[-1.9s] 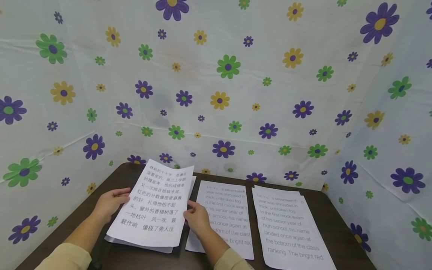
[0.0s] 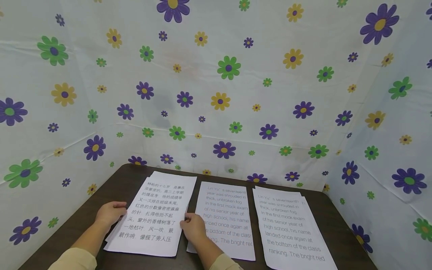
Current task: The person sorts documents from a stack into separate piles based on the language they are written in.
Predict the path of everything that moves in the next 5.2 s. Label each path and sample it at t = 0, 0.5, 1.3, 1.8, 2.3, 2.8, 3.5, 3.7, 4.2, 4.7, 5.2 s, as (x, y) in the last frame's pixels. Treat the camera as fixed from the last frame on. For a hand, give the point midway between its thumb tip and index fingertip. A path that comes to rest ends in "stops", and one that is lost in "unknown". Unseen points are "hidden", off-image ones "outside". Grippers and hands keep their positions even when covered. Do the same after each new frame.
left hand: (121, 209) (120, 200) (141, 185) (155, 184) (167, 185) (178, 186) (190, 196) (192, 202) (194, 209) (193, 211) (192, 216)
right hand: (181, 220) (182, 215) (193, 202) (205, 199) (220, 199) (236, 199) (250, 205) (252, 210) (253, 215) (251, 218) (248, 221)

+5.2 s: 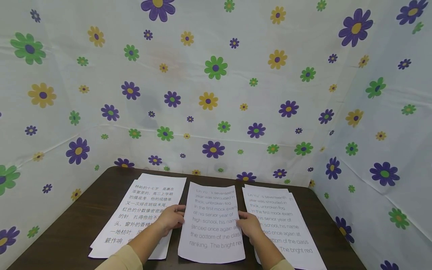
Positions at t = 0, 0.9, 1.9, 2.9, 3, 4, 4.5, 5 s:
white sheet with English text: (212, 221) (213, 204) (222, 196) (248, 201) (252, 202) (276, 213) (280, 221) (279, 224)
left hand: (182, 217) (181, 202) (191, 194) (216, 197) (220, 197) (246, 209) (250, 216) (250, 219)
right hand: (238, 219) (242, 206) (254, 198) (279, 205) (283, 206) (309, 218) (312, 225) (308, 223)

